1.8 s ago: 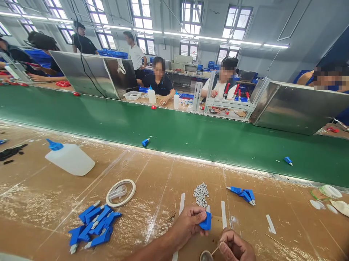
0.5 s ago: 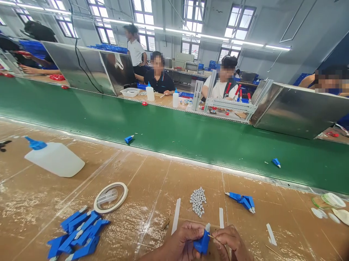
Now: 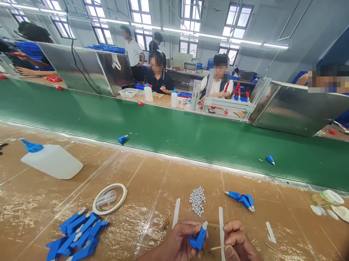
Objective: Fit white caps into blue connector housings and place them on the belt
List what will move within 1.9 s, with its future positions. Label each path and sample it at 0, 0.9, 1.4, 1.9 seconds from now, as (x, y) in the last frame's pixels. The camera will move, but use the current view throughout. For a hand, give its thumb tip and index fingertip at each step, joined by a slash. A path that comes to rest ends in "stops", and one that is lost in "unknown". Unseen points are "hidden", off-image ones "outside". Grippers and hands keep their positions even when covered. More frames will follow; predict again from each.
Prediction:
blue connector housing with white tip: (199, 238) (188, 211) (189, 215) (191, 216)
left hand: (202, 227)/(206, 237) (189, 202)/(189, 206) (191, 204)/(193, 211) (192, 206)/(194, 214)

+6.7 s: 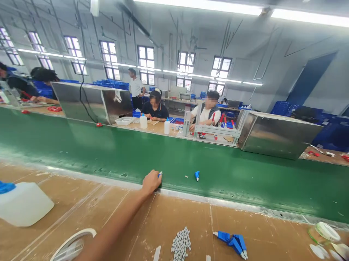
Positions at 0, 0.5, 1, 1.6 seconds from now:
blue connector housing with white tip: (160, 175) (145, 177) stops
blue connector housing with white tip: (197, 175) (194, 175) outside outside
left hand: (163, 173)/(163, 178) (197, 176)/(194, 172) outside outside

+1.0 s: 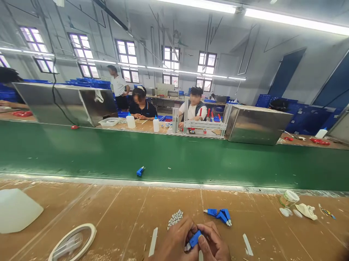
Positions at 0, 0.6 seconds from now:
blue connector housing with white tip: (194, 240) (177, 241)
left hand: (197, 246)/(193, 242) (179, 237)/(178, 236)
right hand: (202, 237)/(195, 227) outside

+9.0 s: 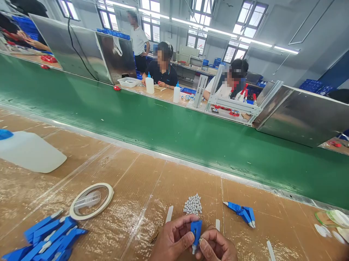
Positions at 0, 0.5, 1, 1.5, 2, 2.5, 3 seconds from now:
blue connector housing with white tip: (196, 233) (195, 232) (196, 236) (196, 240) (197, 235) (195, 217) (185, 150)
left hand: (192, 237)/(198, 221) (194, 238)/(197, 222) (193, 240)/(197, 224) (193, 244)/(198, 229) (195, 237)/(199, 224) (195, 210)/(195, 202) (207, 163)/(207, 155)

